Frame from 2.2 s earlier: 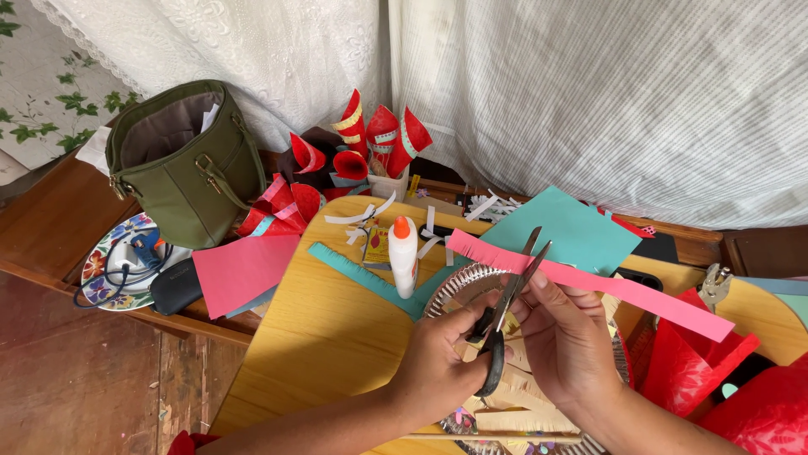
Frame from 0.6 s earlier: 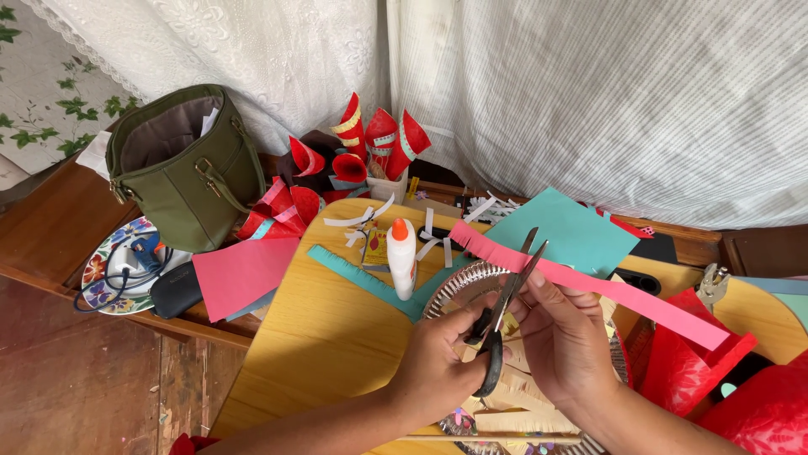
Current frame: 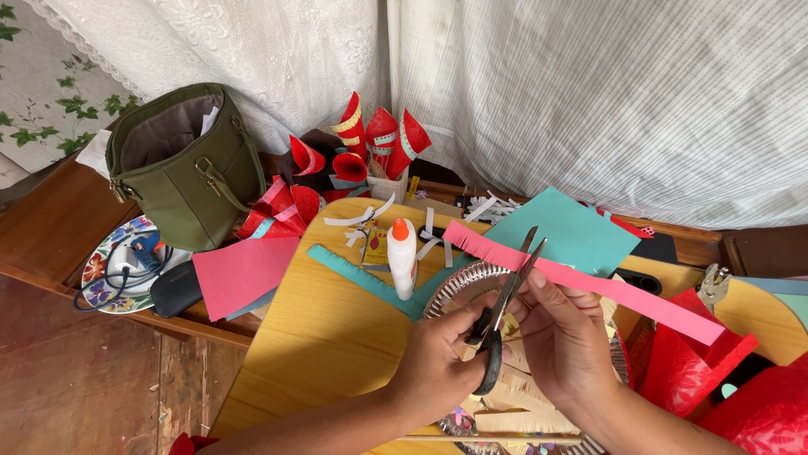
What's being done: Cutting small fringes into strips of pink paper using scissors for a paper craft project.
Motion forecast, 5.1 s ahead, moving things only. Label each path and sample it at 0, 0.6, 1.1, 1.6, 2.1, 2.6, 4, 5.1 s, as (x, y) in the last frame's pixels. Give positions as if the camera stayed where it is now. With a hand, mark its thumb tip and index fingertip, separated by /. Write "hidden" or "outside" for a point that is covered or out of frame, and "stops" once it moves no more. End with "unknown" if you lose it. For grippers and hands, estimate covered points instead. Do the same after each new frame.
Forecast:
black-handled scissors: (500, 308) (491, 299) (499, 312) (506, 322) stops
pink paper strip: (582, 281) (624, 279) (586, 291) (572, 279) (561, 278) (561, 284) (568, 284) (559, 282)
left hand: (505, 346)/(508, 297) (504, 345)/(498, 300) (501, 346)/(498, 293) (501, 353)/(503, 303) (502, 353)/(504, 300) (505, 359)/(508, 314) (507, 367)/(512, 313) (500, 361)/(505, 307)
right hand: (537, 279)/(535, 270) (675, 213)/(562, 222) (569, 290)/(552, 292) (575, 294)/(582, 308) (555, 300)/(570, 300) (558, 304)/(566, 306) (563, 300)/(568, 300) (552, 299)/(553, 297)

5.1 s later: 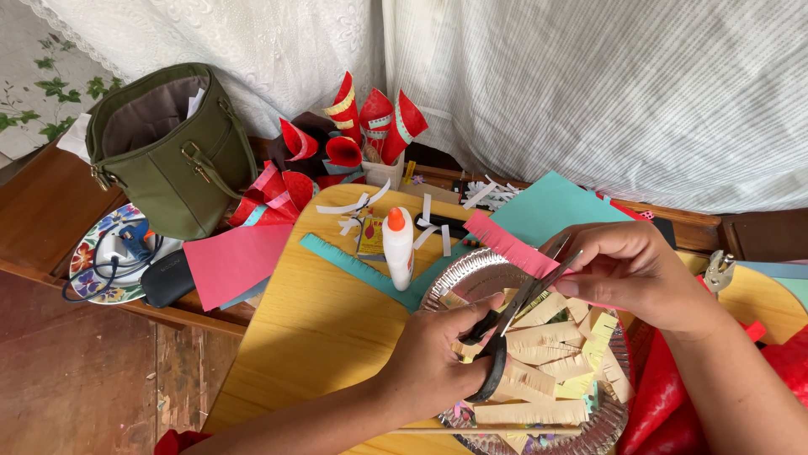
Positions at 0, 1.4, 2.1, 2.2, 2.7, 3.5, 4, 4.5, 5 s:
black-handled scissors: (508, 315) (508, 315) (507, 316) (507, 316) (505, 314) (476, 291) (479, 295) (496, 298) (500, 300)
pink paper strip: (566, 272) (566, 272) (566, 272) (566, 272) (562, 271) (583, 231) (590, 231) (598, 233) (570, 238)
left hand: (503, 353)/(508, 297) (507, 353)/(509, 302) (508, 357)/(511, 306) (505, 355)/(508, 305) (505, 351)/(509, 311) (496, 332)/(486, 276) (494, 339)/(486, 284) (504, 343)/(501, 299) (499, 346)/(499, 293)
right hand: (559, 290)/(559, 287) (558, 289)/(556, 287) (558, 286)/(565, 288) (558, 289)/(564, 288) (557, 290)/(561, 288) (582, 240)/(575, 234) (583, 238)/(583, 234) (585, 240)/(585, 236) (572, 249)/(569, 227)

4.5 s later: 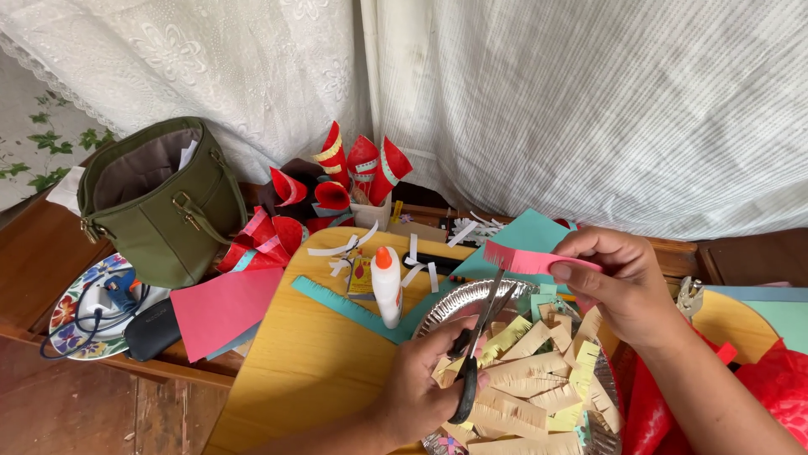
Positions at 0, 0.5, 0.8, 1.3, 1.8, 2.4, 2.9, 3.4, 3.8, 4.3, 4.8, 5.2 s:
pink paper strip: (568, 264) (543, 270) (528, 284) (513, 290) stops
right hand: (558, 271)/(556, 268) (545, 280)/(541, 260) (529, 295)/(530, 256) (520, 303)/(518, 260) (518, 305)/(519, 245) (516, 304)/(517, 245) (516, 307)/(517, 243) (523, 304)/(521, 241) (518, 306)/(516, 245) (518, 308)/(516, 245) (523, 301)/(523, 238) (520, 304)/(518, 243)

